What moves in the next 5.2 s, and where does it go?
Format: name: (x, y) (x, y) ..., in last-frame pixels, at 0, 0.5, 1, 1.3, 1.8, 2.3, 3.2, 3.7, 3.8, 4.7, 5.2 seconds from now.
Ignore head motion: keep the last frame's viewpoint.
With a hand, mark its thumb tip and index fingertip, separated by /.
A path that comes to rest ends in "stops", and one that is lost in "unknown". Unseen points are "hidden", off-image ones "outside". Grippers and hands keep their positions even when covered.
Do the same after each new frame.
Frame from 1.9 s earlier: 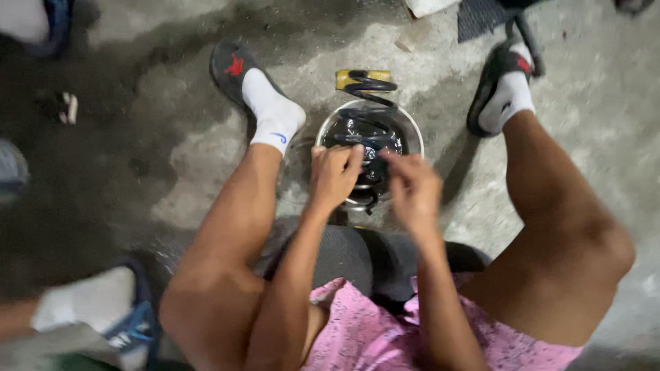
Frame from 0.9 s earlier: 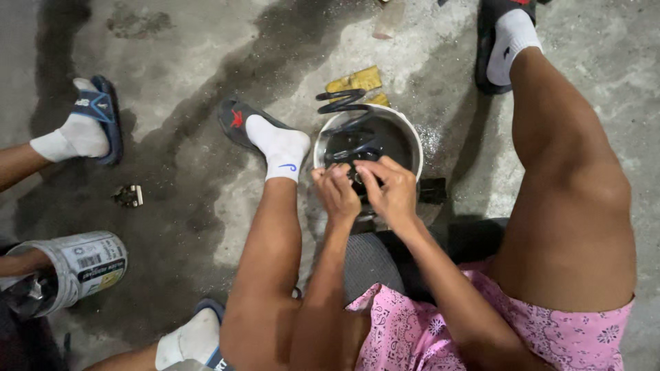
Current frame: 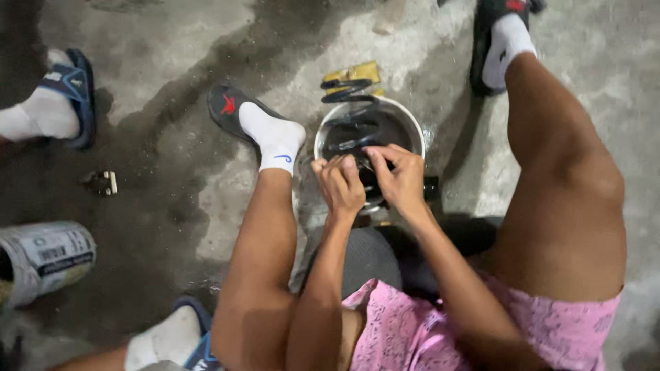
small dark piece of sandpaper: (364, 154) hidden hidden hidden hidden hidden hidden hidden hidden (390, 130) (401, 124)
left hand: (349, 159)/(354, 164) (349, 160)/(354, 170) (347, 164)/(352, 175) (347, 163)/(353, 175) (346, 170)/(351, 185) (347, 164)/(349, 182) (347, 162)/(350, 178) (350, 165)/(354, 177) (349, 166)/(354, 173) (355, 152)/(359, 163) (356, 137)/(358, 154)
right hand: (378, 153)/(373, 149) (380, 149)/(378, 149) (379, 151)/(375, 147) (379, 154)/(373, 150) (373, 161)/(369, 156) (381, 155)/(376, 153) (377, 150)/(376, 153) (376, 153)/(377, 155) (374, 159)/(373, 159) (399, 164)/(388, 136) (408, 166)/(411, 149)

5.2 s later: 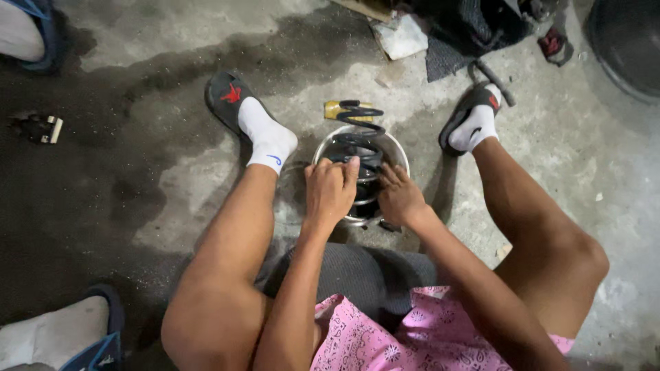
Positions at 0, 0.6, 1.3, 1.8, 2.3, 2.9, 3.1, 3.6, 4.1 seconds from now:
small dark piece of sandpaper: (383, 165) (399, 171) hidden hidden hidden hidden hidden hidden hidden
left hand: (356, 161)/(349, 178) (361, 179)/(358, 181) (363, 168)/(351, 165) (371, 177)/(367, 173) (376, 175)/(372, 172) (351, 166)/(347, 164) (348, 161)/(346, 164) (351, 162)/(347, 185) (345, 166)/(355, 174)
right hand: (381, 203)/(385, 189) (394, 190)/(385, 180) (366, 201)/(366, 172) (370, 189)/(379, 172) (364, 196)/(370, 176) (375, 178)/(385, 150) (375, 182)/(375, 160) (369, 178)/(369, 174) (371, 170)/(370, 172)

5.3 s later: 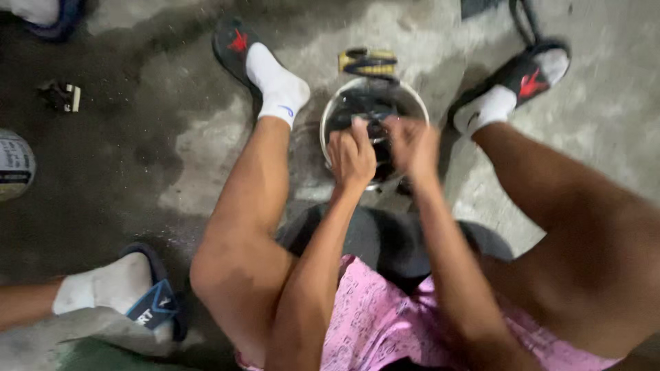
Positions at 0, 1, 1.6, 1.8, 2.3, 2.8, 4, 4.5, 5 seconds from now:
small dark piece of sandpaper: hidden (420, 130) (386, 144) (380, 148) (387, 140) (376, 142) (385, 136) hidden hidden
left hand: (362, 124)/(367, 129) (354, 135)/(363, 134) (355, 137)/(363, 129) (356, 137)/(364, 128) (360, 137)/(367, 128) (358, 138)/(365, 133) (362, 141)/(365, 142) (369, 136)/(370, 142) (371, 132)/(370, 147)
right hand: (391, 118)/(387, 122) (415, 146)/(419, 126) (384, 159)/(385, 140) (390, 160)/(387, 141) (391, 150)/(389, 136) (385, 152)/(380, 140) (392, 145)/(390, 143) (400, 139)/(397, 135) (397, 137)/(397, 135)

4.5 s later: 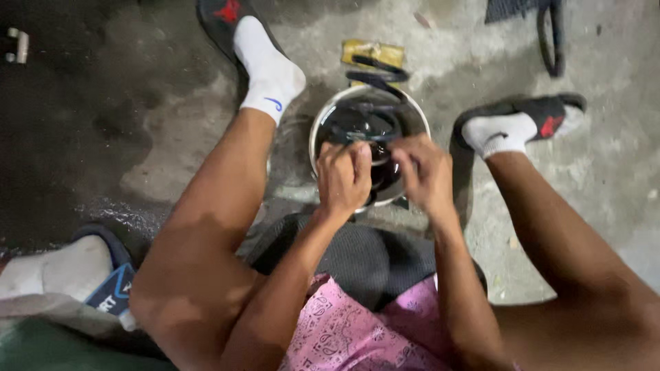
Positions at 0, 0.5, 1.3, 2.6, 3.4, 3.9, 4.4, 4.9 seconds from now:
left hand: (364, 148)/(365, 152) (368, 143)/(363, 157) (366, 141)/(361, 158) (361, 143)/(361, 142) (363, 139)/(371, 139) (363, 141)/(367, 145) (353, 149)/(357, 145) (350, 152)/(352, 144)
right hand: (397, 154)/(395, 148) (395, 153)/(394, 150) (389, 156)/(386, 152) (391, 158)/(387, 155) (405, 152)/(404, 151) (410, 164)/(410, 161) (391, 160)/(385, 147) (369, 166)/(365, 156)

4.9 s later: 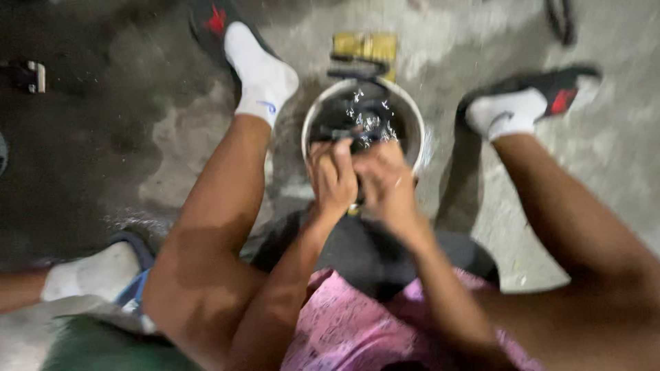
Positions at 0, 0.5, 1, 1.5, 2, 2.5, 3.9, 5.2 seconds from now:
black metal coil spring: (353, 134) (354, 129) (360, 126) (361, 121) (368, 122) (374, 109) (374, 107) (362, 139)
left hand: (346, 148)/(349, 139) (348, 148)/(353, 129) (347, 136)/(366, 139) (342, 125)/(374, 135) (336, 107)/(386, 127) (377, 145)/(367, 121) (359, 157)/(367, 122) (338, 179)/(349, 156)
right hand: (365, 161)/(359, 151) (371, 159)/(365, 155) (376, 161)/(369, 149) (366, 166)/(356, 156) (392, 159)/(375, 145) (402, 145)/(405, 137) (374, 115)/(367, 99) (402, 150)/(401, 148)

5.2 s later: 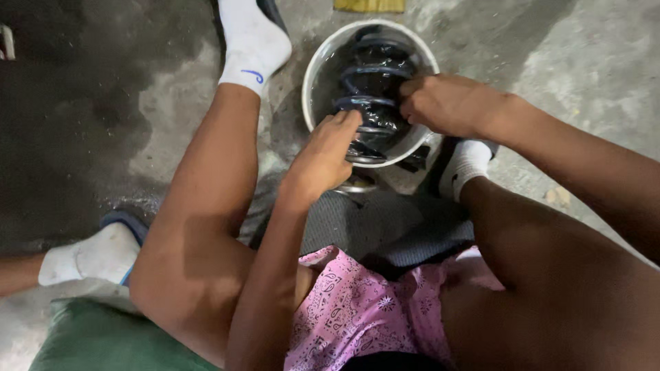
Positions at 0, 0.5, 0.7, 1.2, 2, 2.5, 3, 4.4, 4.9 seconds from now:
black metal coil spring: (369, 108) (375, 118) (378, 109) (392, 95) (383, 95) (395, 112) (392, 119) stops
left hand: (343, 155)/(355, 128) (352, 174)/(355, 133) (356, 161)/(363, 119) (370, 136)/(375, 125) (387, 120)/(397, 99) (383, 146)/(381, 123) (400, 147)/(387, 134) (400, 152)/(391, 140) (401, 153)/(394, 141)
right hand: (413, 120)/(412, 118) (434, 141)/(433, 138) (434, 139)/(418, 139) (441, 121)/(427, 124) (428, 85)/(423, 74) (443, 102)/(443, 89) (441, 93)/(447, 79) (420, 105)/(431, 109) (424, 101)/(433, 108)

